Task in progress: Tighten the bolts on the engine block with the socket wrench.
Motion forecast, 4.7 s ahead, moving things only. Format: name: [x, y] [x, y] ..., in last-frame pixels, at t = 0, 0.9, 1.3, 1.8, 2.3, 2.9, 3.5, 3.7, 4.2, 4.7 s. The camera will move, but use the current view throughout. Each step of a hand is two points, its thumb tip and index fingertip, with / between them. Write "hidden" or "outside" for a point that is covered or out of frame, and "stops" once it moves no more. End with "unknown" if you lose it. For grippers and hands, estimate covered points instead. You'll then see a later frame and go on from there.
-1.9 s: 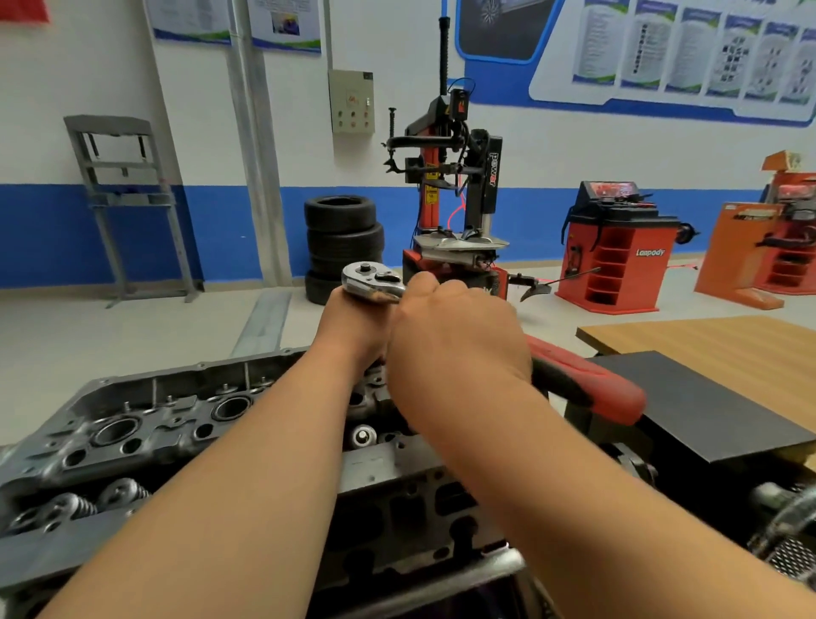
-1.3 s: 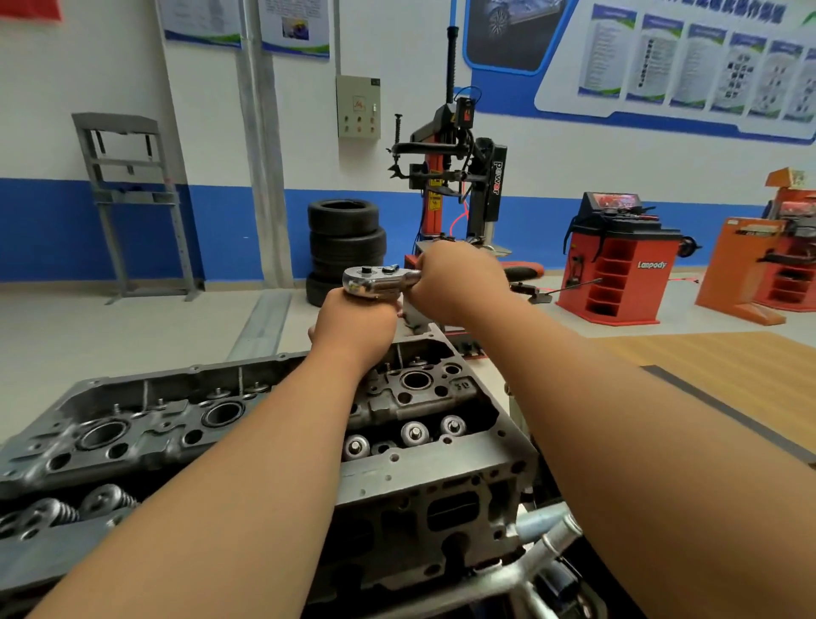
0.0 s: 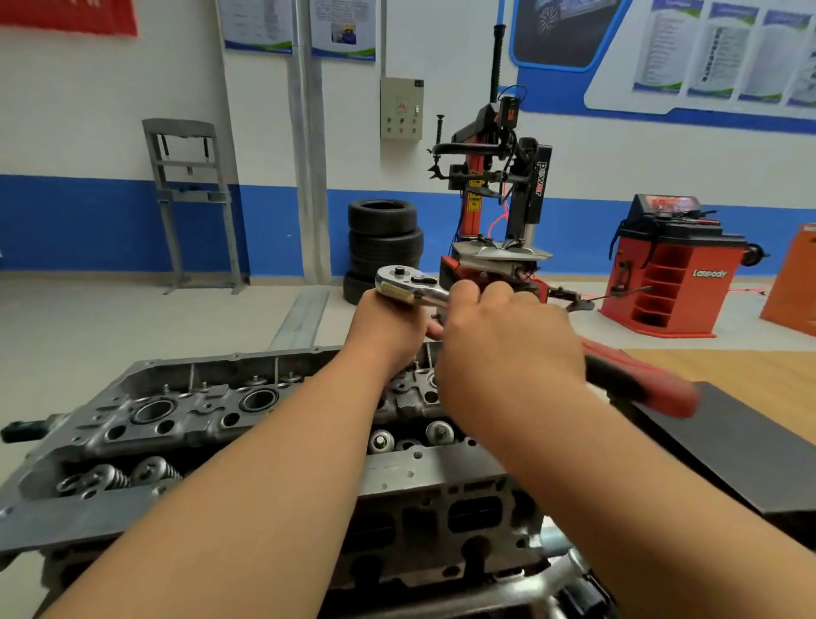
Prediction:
red-handled ratchet socket wrench: [436, 296] [437, 298] [426, 277] [442, 298] [430, 274] [447, 294] [428, 273] [455, 284] stops
left hand: [412, 306]/[428, 316] [412, 302]/[416, 315] [422, 301]/[426, 309] [425, 295]/[428, 294] [422, 288]/[423, 302] [419, 292]/[424, 302] [420, 290]/[422, 307] [422, 286]/[426, 289] [424, 288]/[423, 299] [418, 288]/[419, 302]
right hand: [454, 332]/[459, 295] [441, 347]/[460, 291] [438, 296]/[451, 292] [442, 366]/[464, 275] [440, 304]/[451, 256] [444, 363]/[466, 280] [443, 301]/[455, 249] [478, 338]/[492, 262] [474, 326]/[481, 262] [492, 343]/[500, 259]

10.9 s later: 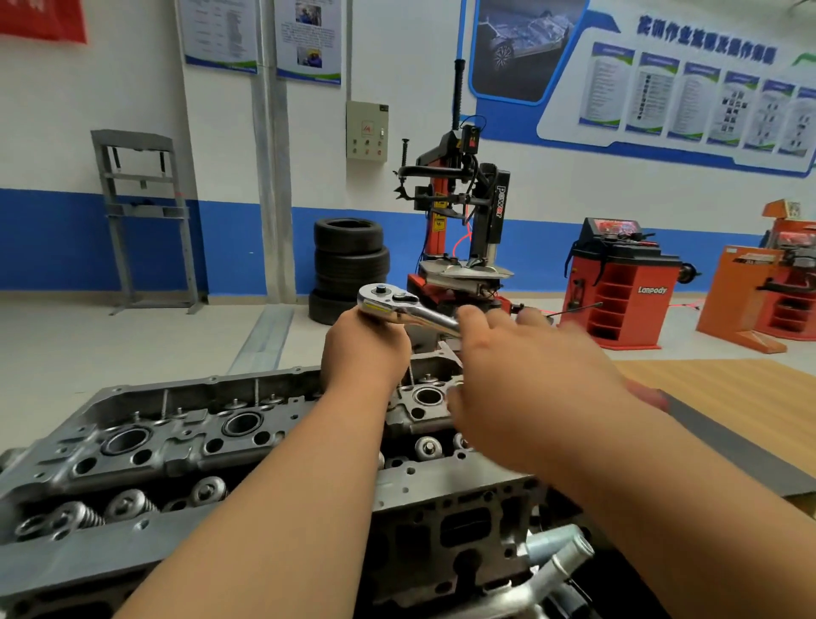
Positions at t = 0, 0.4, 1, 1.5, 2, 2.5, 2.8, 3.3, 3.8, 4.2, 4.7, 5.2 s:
red-handled ratchet socket wrench: [431, 319] [412, 293] [432, 321] [416, 293] [439, 312] [415, 290] [410, 291] [431, 315] [402, 292] [426, 312] [416, 292] [428, 295]
left hand: [376, 323]/[388, 337] [401, 319]/[401, 318] [396, 339]/[397, 340] [392, 331]/[388, 320] [391, 331]/[394, 334] [389, 332]/[383, 323] [390, 330]/[393, 337] [390, 331]/[395, 341] [389, 334]/[387, 334] [393, 338]/[396, 345] [396, 334]/[391, 329] [398, 335]/[397, 341]
right hand: [448, 375]/[453, 308] [442, 319]/[445, 270] [441, 397]/[462, 335] [456, 330]/[452, 273] [465, 372]/[480, 310] [443, 335]/[447, 274] [434, 340]/[444, 274] [440, 381]/[461, 316] [433, 324]/[434, 273] [458, 367]/[462, 328] [435, 339]/[437, 272] [436, 330]/[449, 283]

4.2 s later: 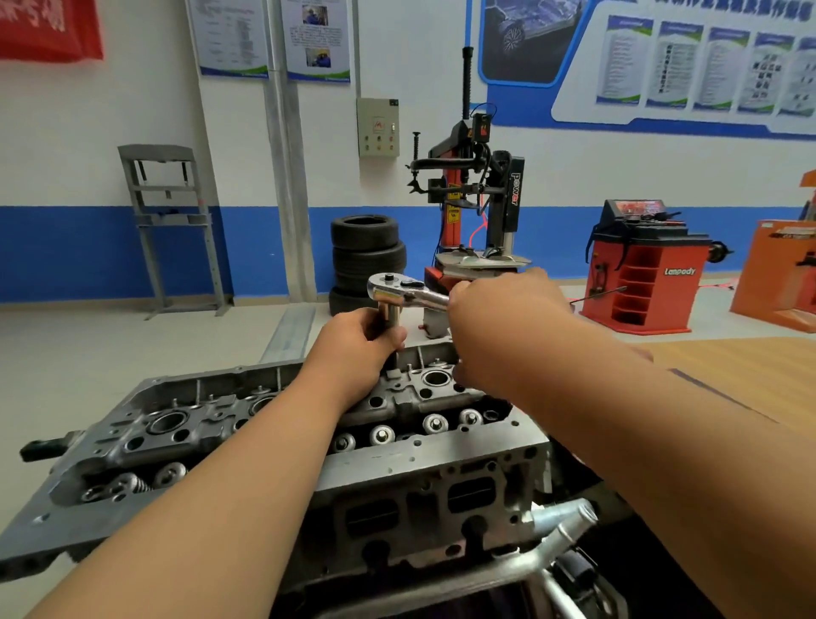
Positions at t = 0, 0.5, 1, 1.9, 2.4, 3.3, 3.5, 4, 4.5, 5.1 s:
red-handled ratchet socket wrench: [431, 299] [422, 281] [433, 283] [425, 283] [434, 283] [433, 289] [414, 282] [436, 285] [414, 280] [444, 289]
left hand: [401, 325]/[405, 331] [405, 321]/[400, 317] [406, 322]/[405, 328] [407, 313]/[405, 320] [407, 312]/[405, 322] [406, 314]/[403, 318] [408, 315]/[398, 314] [410, 316]/[407, 329] [411, 316]/[401, 325] [417, 319]/[410, 335]
right hand: [461, 348]/[465, 312] [443, 325]/[443, 261] [443, 316]/[454, 271] [447, 317]/[450, 269] [458, 323]/[446, 261] [450, 318]/[466, 305] [432, 287]/[443, 294] [452, 310]/[466, 287] [427, 286]/[441, 291] [450, 337]/[466, 283]

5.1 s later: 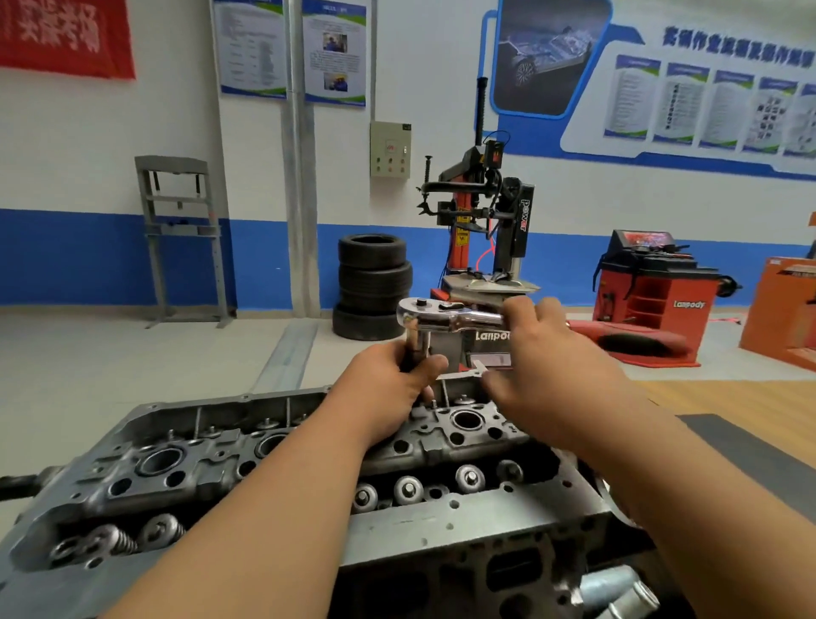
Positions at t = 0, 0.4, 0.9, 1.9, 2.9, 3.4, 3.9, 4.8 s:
red-handled ratchet socket wrench: [477, 319] [463, 309] [449, 310] [442, 308] [434, 308] [462, 331] [427, 306] [420, 306]
left hand: [445, 351]/[437, 368] [441, 346]/[433, 368] [433, 333]/[432, 347] [435, 337]/[432, 352] [437, 349]/[430, 356] [440, 348]/[435, 354] [433, 350]/[424, 360] [428, 335]/[430, 344]
right hand: [482, 374]/[502, 314] [476, 327]/[502, 326] [459, 331]/[474, 305] [460, 316]/[466, 315] [437, 314]/[446, 317] [447, 413]/[474, 328] [433, 317]/[446, 316] [430, 321]/[437, 317]

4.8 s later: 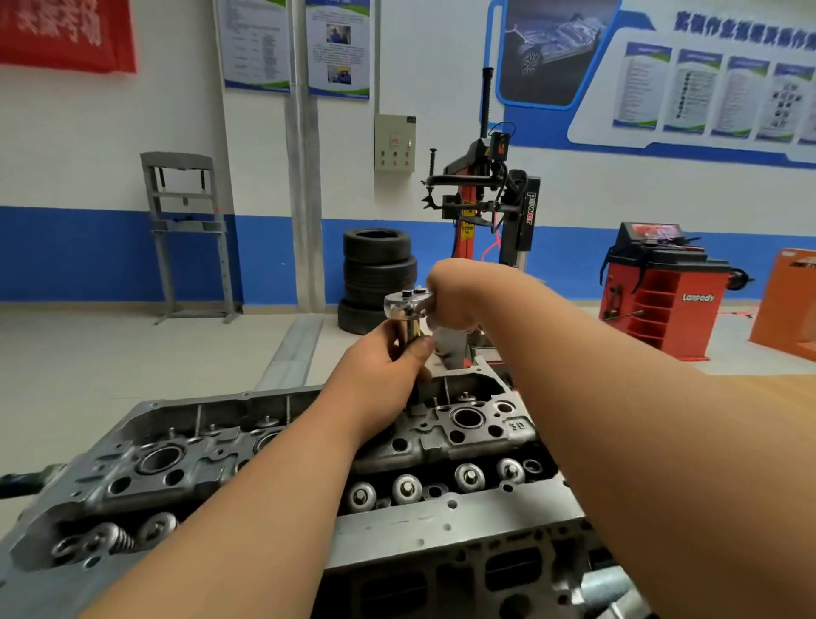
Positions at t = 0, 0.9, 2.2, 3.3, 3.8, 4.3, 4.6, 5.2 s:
red-handled ratchet socket wrench: [421, 303] [445, 301] [426, 301] [425, 302] [472, 318] [424, 301] [473, 321] [441, 300]
left hand: [429, 331]/[431, 341] [435, 335]/[430, 346] [433, 333]/[430, 351] [422, 323]/[429, 345] [430, 325]/[433, 350] [430, 333]/[431, 349] [439, 341]/[438, 356] [429, 347]/[423, 349]
right hand: [431, 317]/[439, 313] [461, 319]/[463, 312] [430, 304]/[443, 311] [420, 312]/[420, 287] [456, 361]/[473, 324] [416, 311]/[418, 284] [476, 392]/[486, 305] [449, 325]/[456, 290]

